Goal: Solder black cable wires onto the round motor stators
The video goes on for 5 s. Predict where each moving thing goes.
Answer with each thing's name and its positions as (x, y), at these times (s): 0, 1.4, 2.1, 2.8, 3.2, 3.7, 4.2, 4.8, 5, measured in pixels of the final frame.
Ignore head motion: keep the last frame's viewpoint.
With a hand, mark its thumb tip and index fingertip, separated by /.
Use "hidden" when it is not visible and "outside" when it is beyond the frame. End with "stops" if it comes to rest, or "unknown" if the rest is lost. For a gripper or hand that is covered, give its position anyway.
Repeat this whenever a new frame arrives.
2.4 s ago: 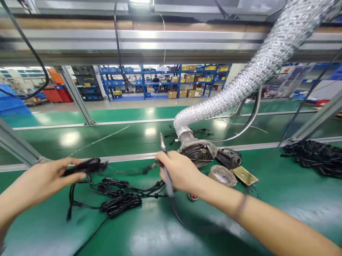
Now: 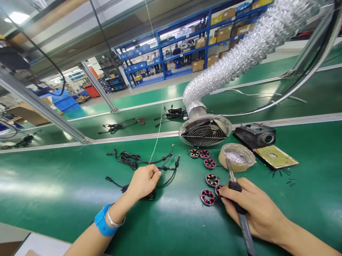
soldering iron: (237, 195) (213, 196) (214, 201) (215, 198) (219, 195) (229, 189) (222, 190) (212, 195) (213, 195)
bundled black cable: (134, 189) (145, 182) (145, 182) (145, 182) (145, 182) (147, 184) (149, 181) (144, 182) (145, 183)
round stator with red coils: (208, 197) (205, 201) (206, 205) (207, 204) (209, 201) (212, 198) hidden hidden hidden
round stator with red coils: (220, 191) (222, 181) stops
thin solder wire: (159, 132) (170, 119) (168, 120) (164, 121) (160, 123) (183, 139) (175, 121) (171, 124) (174, 125)
left hand: (158, 171)/(157, 179) (193, 210)/(190, 213) (197, 201)/(188, 203) (202, 200)/(192, 205) (209, 216)/(199, 225) (200, 200)/(196, 197) (201, 185)/(199, 205) (196, 193)/(197, 202) (196, 195)/(195, 204)
right hand: (225, 193)/(217, 192) (210, 206)/(203, 197) (210, 211)/(203, 200) (211, 208)/(203, 199) (213, 205)/(206, 195) (215, 192)/(214, 185) (208, 189)/(204, 192) (204, 192)/(194, 190) (208, 190)/(195, 189)

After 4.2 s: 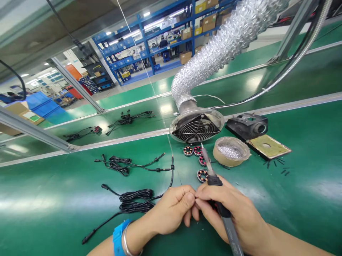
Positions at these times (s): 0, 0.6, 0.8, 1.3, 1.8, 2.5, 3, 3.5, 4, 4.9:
soldering iron: (219, 196) (209, 202) (210, 202) (215, 197) (247, 203) (249, 216) (245, 226) (243, 211) (221, 209) (217, 206)
thin solder wire: (163, 119) (160, 122) (163, 123) (158, 126) (158, 128) (159, 132) (159, 133) (160, 133) (162, 132) (157, 132)
left hand: (197, 191)/(196, 210) (192, 197)/(194, 206) (192, 198)/(192, 208) (196, 198)/(190, 210) (194, 195)/(191, 201) (195, 194)/(192, 202) (196, 195)/(191, 203) (197, 194)/(192, 204) (194, 199)/(193, 208) (198, 193)/(191, 206)
right hand: (204, 195)/(199, 202) (199, 198)/(189, 198) (204, 196)/(190, 196) (204, 195)/(195, 194) (227, 195)/(212, 177) (233, 211)/(222, 209) (231, 219)/(217, 211) (225, 204)/(212, 189) (209, 201)/(198, 202) (205, 198)/(196, 195)

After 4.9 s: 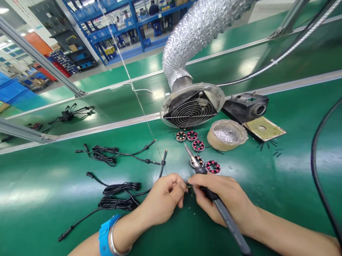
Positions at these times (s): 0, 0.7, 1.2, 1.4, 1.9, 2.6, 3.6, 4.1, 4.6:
soldering iron: (212, 193) (262, 208) (258, 208) (257, 210) (261, 206) (218, 203) (214, 202) (212, 193) (244, 205)
left hand: (191, 181)/(184, 193) (190, 181)/(183, 193) (189, 182)/(184, 193) (189, 182)/(184, 193) (192, 180)/(184, 193) (188, 185)/(186, 197) (196, 186)/(186, 202) (193, 182)/(182, 194) (192, 178)/(180, 192)
right hand: (199, 185)/(189, 184) (235, 200)/(220, 195) (231, 202)/(219, 199) (231, 204)/(219, 202) (231, 195)/(217, 181) (206, 191)/(194, 191) (201, 194)/(188, 192) (199, 185)/(189, 181) (219, 192)/(204, 175)

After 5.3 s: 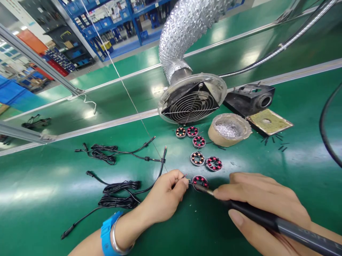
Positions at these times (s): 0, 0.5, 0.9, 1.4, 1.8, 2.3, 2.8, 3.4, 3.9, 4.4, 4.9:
soldering iron: (256, 215) (261, 218) (266, 165) (212, 190) (215, 187) (210, 193) (219, 199) (216, 185) (208, 190) stops
round stator with red coils: (200, 183) (200, 183) (200, 183) (197, 184) (199, 184) hidden hidden (225, 233) stops
round stator with red coils: (214, 164) (214, 164) (214, 164) (214, 164) (214, 164) (214, 164) (214, 164) (195, 197) (195, 188) stops
thin solder wire: (139, 115) (139, 115) (139, 114) (134, 110) (133, 106) (143, 106) (114, 98) (133, 106) (149, 106) (124, 104) (132, 104)
left hand: (192, 176)/(181, 190) (193, 176)/(181, 190) (193, 177)/(182, 190) (194, 177)/(183, 191) (192, 185)/(185, 191) (189, 188)/(191, 196) (186, 174)/(183, 178) (185, 183)/(188, 181) (188, 178)/(184, 185) (185, 178)/(179, 182) (188, 183)/(185, 181)
right hand: (236, 206)/(217, 201) (238, 209)/(220, 204) (244, 154)/(232, 138) (201, 184)/(192, 188) (206, 181)/(200, 188) (200, 181)/(190, 186) (215, 196)/(203, 197) (210, 196)/(197, 179) (206, 196)/(188, 180) (205, 191)/(188, 176) (205, 192)/(187, 175)

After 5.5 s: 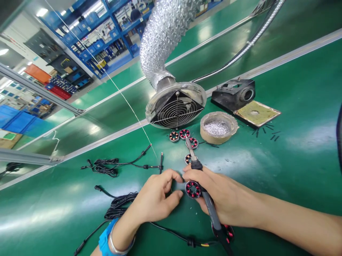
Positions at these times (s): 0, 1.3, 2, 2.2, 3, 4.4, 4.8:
soldering iron: (204, 191) (205, 192) (206, 191) (204, 190) (207, 182) (206, 189) (201, 196)
bundled black cable: (118, 213) (118, 213) (118, 213) (118, 213) (110, 214) (120, 217) (118, 215)
round stator with red coils: (193, 189) (194, 188) (194, 187) (193, 187) (197, 181) hidden hidden
thin solder wire: (136, 117) (122, 117) (140, 117) (136, 117) (124, 117) (119, 110) (127, 111)
left hand: (179, 192)/(181, 187) (189, 196)/(183, 203) (180, 187)/(181, 190) (187, 189)/(181, 197) (159, 164)/(159, 160) (176, 176)/(181, 188) (181, 179)/(181, 192)
right hand: (201, 195)/(181, 179) (202, 192)/(187, 187) (203, 191)/(186, 183) (203, 192)/(186, 185) (208, 184)/(189, 177) (189, 183)/(185, 182) (186, 193)/(177, 198)

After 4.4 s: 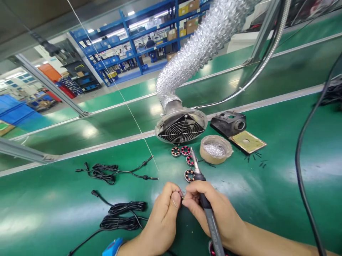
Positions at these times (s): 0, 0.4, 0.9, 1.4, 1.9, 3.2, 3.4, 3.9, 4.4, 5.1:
soldering iron: (206, 203) (201, 209) (206, 194) (218, 193) (239, 199) (242, 211) (229, 200) (210, 203) (211, 201) (242, 214)
bundled black cable: (121, 223) (117, 222) (116, 221) (119, 218) stops
thin solder wire: (135, 121) (140, 123) (129, 126) (134, 128) (138, 130) (138, 131) (138, 131) (136, 131) stops
left hand: (178, 189)/(180, 202) (181, 192)/(180, 206) (184, 200)/(180, 208) (186, 189)/(181, 198) (183, 190)/(182, 197) (186, 189)/(182, 197) (187, 187)/(182, 198) (188, 188)/(184, 201) (189, 189)/(182, 203) (187, 193)/(182, 204)
right hand: (189, 196)/(187, 194) (187, 206)/(179, 208) (193, 191)/(186, 183) (202, 184)/(191, 178) (219, 195)/(212, 194) (222, 204)/(210, 196) (208, 189)/(196, 180) (198, 193)/(185, 192) (198, 192)/(188, 190) (225, 212)/(209, 207)

